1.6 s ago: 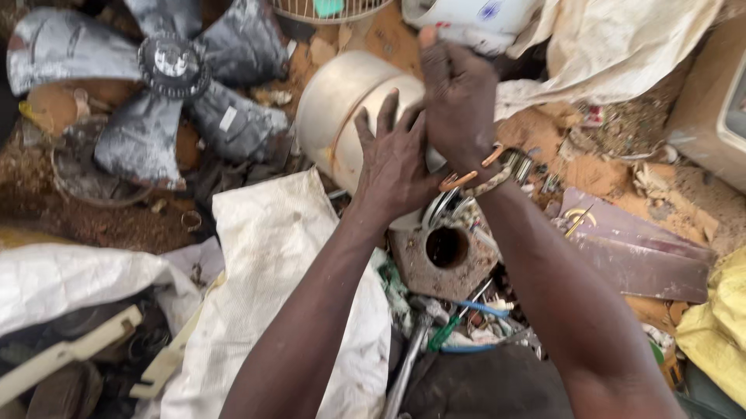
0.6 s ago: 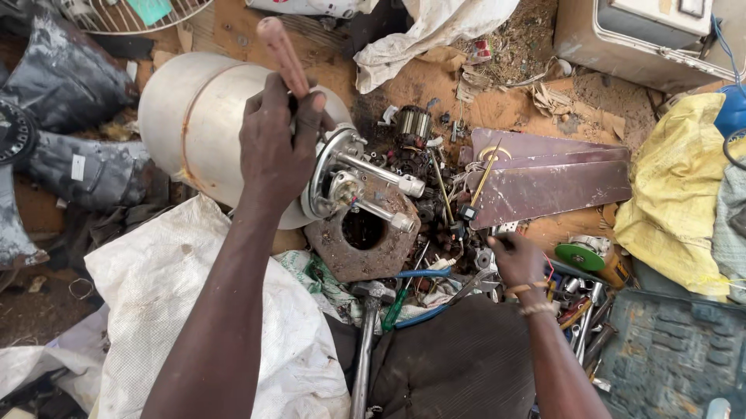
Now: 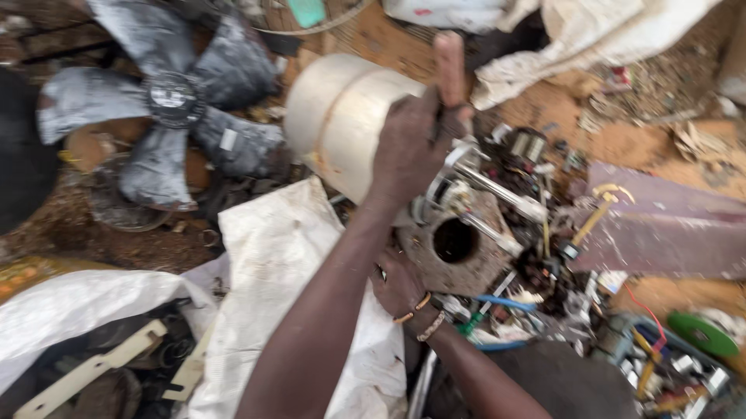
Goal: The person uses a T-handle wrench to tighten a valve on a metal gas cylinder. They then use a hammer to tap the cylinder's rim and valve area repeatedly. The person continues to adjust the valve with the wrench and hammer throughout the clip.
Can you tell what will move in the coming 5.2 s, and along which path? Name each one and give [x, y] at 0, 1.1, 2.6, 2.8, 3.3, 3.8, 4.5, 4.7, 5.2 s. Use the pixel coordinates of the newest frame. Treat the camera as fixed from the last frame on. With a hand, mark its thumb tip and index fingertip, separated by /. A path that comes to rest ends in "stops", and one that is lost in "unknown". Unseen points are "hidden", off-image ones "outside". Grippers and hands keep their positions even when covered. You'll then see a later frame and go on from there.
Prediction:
silver metal cylinder tank: [356, 128] [351, 123] [339, 128] [337, 127] [339, 128] [342, 124] [337, 123] [338, 127] [334, 132]
screwdriver with reddish-brown handle: [451, 76] [481, 81] [451, 85] [467, 89] [474, 92] [476, 82] [470, 90] [475, 74] [457, 100]
flat dark steel bar: hidden hidden hidden [421, 306] [426, 33] hidden outside [450, 99] [614, 257]
left hand: [465, 111]/[447, 106] [486, 99]/[468, 110] [466, 112]/[451, 107] [471, 118]/[457, 113] [474, 114]/[466, 107] [478, 115]/[467, 100] [478, 127]/[462, 118] [475, 128]/[462, 120] [457, 129]/[443, 124]
right hand: [352, 255]/[352, 246] [226, 146]/[263, 112] [345, 284]/[349, 264] [426, 338]/[433, 269] [549, 57]/[554, 6] outside outside [552, 79]/[553, 67] [584, 249]/[611, 257]

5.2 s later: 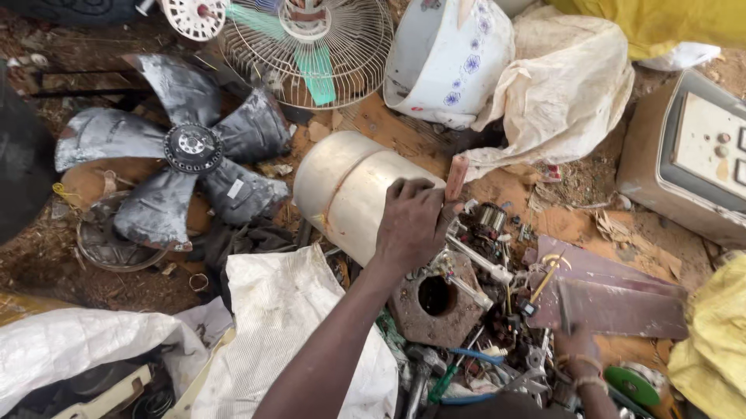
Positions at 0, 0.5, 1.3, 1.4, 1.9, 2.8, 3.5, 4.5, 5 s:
silver metal cylinder tank: [356, 196] [364, 196] [369, 192] [370, 189] [367, 190] [355, 200] [366, 197] [360, 201] [358, 197]
screwdriver with reddish-brown handle: [456, 182] [454, 180] [483, 210] [481, 204] [476, 202] [471, 228] [438, 200] [468, 202] [475, 206]
flat dark steel bar: [568, 312] [568, 317] [568, 325] [568, 325] [568, 325] [568, 325] [568, 325] [625, 319] [593, 186]
left hand: [457, 203]/[442, 197] [460, 202]/[447, 198] [438, 190]/[433, 177] [437, 192]/[432, 177] [432, 192]/[426, 179] [444, 239]/[440, 222] [448, 222]/[441, 207] [471, 229]/[454, 215] [477, 232]/[456, 223]
right hand: [541, 307]/[561, 315] [464, 153]/[469, 137] [497, 189]/[478, 219] [481, 182]/[466, 212] [496, 182]/[484, 218] [510, 205]/[484, 229] [597, 342]/[599, 341] [606, 312]/[597, 302] [560, 194]/[564, 172]

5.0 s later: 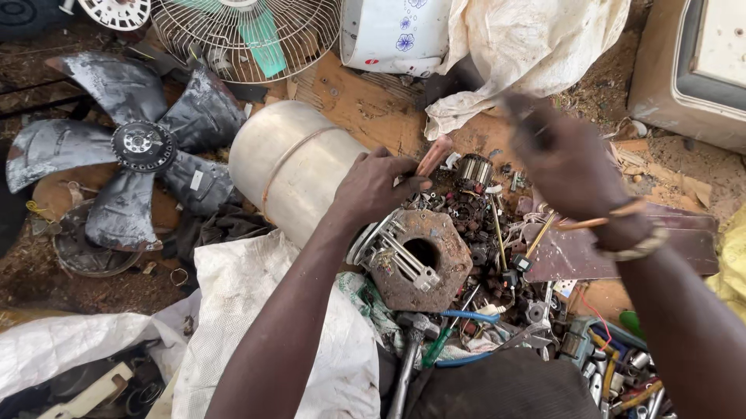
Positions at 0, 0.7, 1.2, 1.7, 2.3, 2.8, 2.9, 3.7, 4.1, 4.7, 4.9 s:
screwdriver with reddish-brown handle: [431, 159] [428, 165] [424, 166] [411, 175] [411, 176] [411, 174] [411, 175] [441, 233] [418, 188] [412, 168] [407, 167]
flat dark steel bar: [519, 114] [475, 122] [594, 60] [583, 59] [582, 70] [443, 154] [486, 151] hidden hidden [449, 215] [453, 225]
left hand: [433, 188]/[417, 181] [430, 197]/[411, 190] [428, 198]/[410, 192] [416, 203]/[403, 188] [413, 210]/[396, 202] [412, 204]/[396, 200] [411, 205]/[394, 200] [359, 170]/[346, 152] [381, 188]/[380, 178] [409, 200]/[399, 179] [408, 196]/[396, 173]
right hand: [510, 131]/[516, 104] [500, 137]/[503, 117] [568, 92]/[562, 103] [572, 128]/[584, 107] [482, 125]/[486, 120] [499, 188]/[499, 176] [506, 194]/[508, 177] [476, 202]/[461, 233] [447, 139]/[429, 177] [455, 209]/[472, 203] [446, 223]/[458, 216]

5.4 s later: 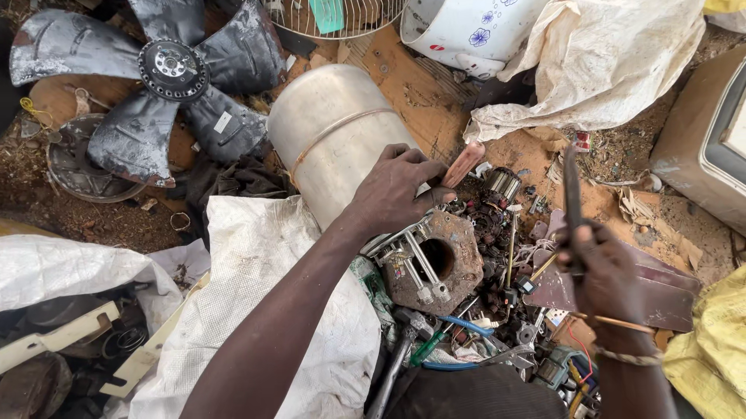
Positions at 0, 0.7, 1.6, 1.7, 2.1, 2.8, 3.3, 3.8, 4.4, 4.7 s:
silver metal cylinder tank: [343, 142] [333, 145] [331, 146] [331, 144] [338, 146] [345, 148] [342, 146] [348, 158] [332, 181] [327, 180]
screwdriver with reddish-brown handle: [460, 166] [454, 181] [455, 185] [455, 185] [440, 194] [456, 236] [467, 263] [461, 319] [438, 357] [434, 354]
flat dark steel bar: [574, 209] [495, 175] [570, 150] [533, 198] [511, 248] stops
left hand: [455, 202]/[440, 184] [449, 216]/[445, 191] [441, 219]/[433, 200] [443, 219]/[434, 198] [417, 176]/[417, 165] [413, 164]/[408, 144] [413, 166]/[405, 146] [400, 176]/[393, 153] [328, 226]/[326, 199] [332, 227]/[330, 208]
right hand: [586, 224]/[568, 223] [544, 179]/[558, 171] [563, 198]/[574, 196] [539, 221]/[549, 222] [448, 181]/[463, 183] [450, 266]/[444, 246] [459, 272]/[456, 253] [447, 321]/[460, 300] [457, 334]/[423, 338] [446, 347]/[427, 340]

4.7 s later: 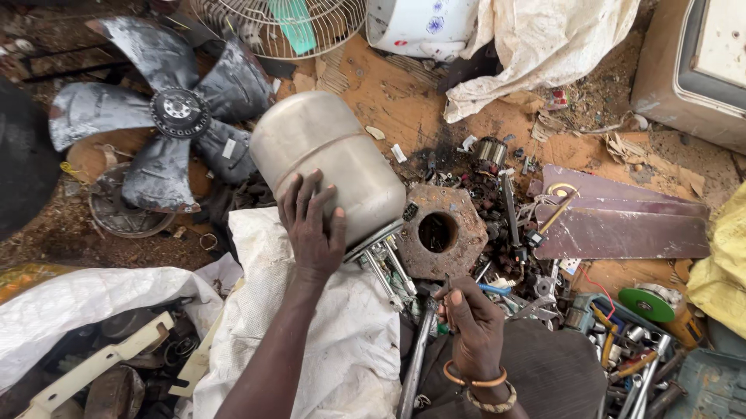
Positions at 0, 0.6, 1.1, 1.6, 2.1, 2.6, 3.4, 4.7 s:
silver metal cylinder tank: [326, 170] [329, 175] [329, 175] [333, 165] [335, 165] [333, 176] [317, 182] [316, 184]
screwdriver with reddish-brown handle: [450, 303] [463, 315] [443, 323] [450, 258] [421, 278] [462, 242] [416, 183] [394, 163]
left hand: [340, 211]/[335, 196] [440, 320]/[437, 296] [411, 292]/[404, 284] [401, 208]/[391, 174] [390, 205]/[383, 176] [369, 209]/[360, 199] [415, 201]/[419, 182] [414, 180]/[404, 171]
right hand: [459, 293]/[442, 293] [447, 315]/[455, 303] [422, 320]/[435, 304] [441, 257]/[445, 247] [399, 271]/[407, 280] [448, 240]/[460, 236] [434, 199]/[444, 177] [413, 229]/[414, 214]

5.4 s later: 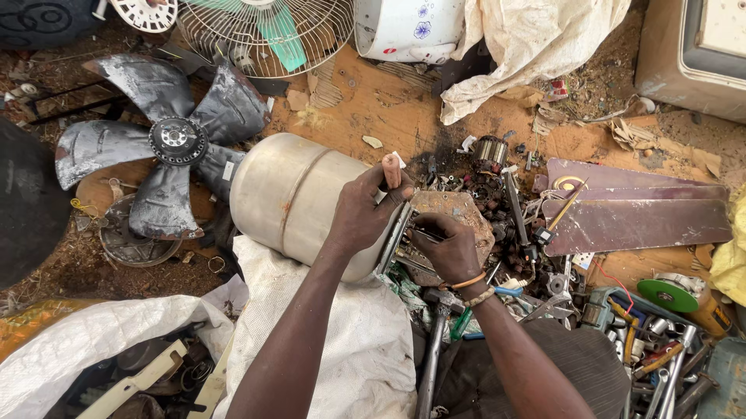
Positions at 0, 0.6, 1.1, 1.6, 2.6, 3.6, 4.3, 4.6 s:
silver metal cylinder tank: [312, 204] [309, 204] [307, 202] [307, 203] [307, 202] [304, 204] [298, 201] [297, 204]
screwdriver with reddish-brown handle: [392, 173] [416, 201] [412, 193] [405, 178] [413, 178] [431, 181] [420, 183] [415, 193]
flat dark steel bar: [515, 207] [515, 207] [515, 206] [515, 204] [514, 206] [510, 141] [455, 155] [434, 175]
left hand: [411, 190]/[403, 184] [417, 209]/[412, 188] [418, 205]/[406, 188] [416, 198]/[403, 180] [424, 200]/[414, 179] [435, 207]/[423, 189] [426, 209]/[415, 195] [422, 212]/[410, 199]
right hand: [411, 235]/[415, 221] [504, 261]/[506, 258] [530, 153]/[549, 118] [493, 226]/[519, 208] [519, 230]/[516, 212] [516, 163]/[518, 135] [502, 169]/[494, 153] [495, 172]/[487, 146]

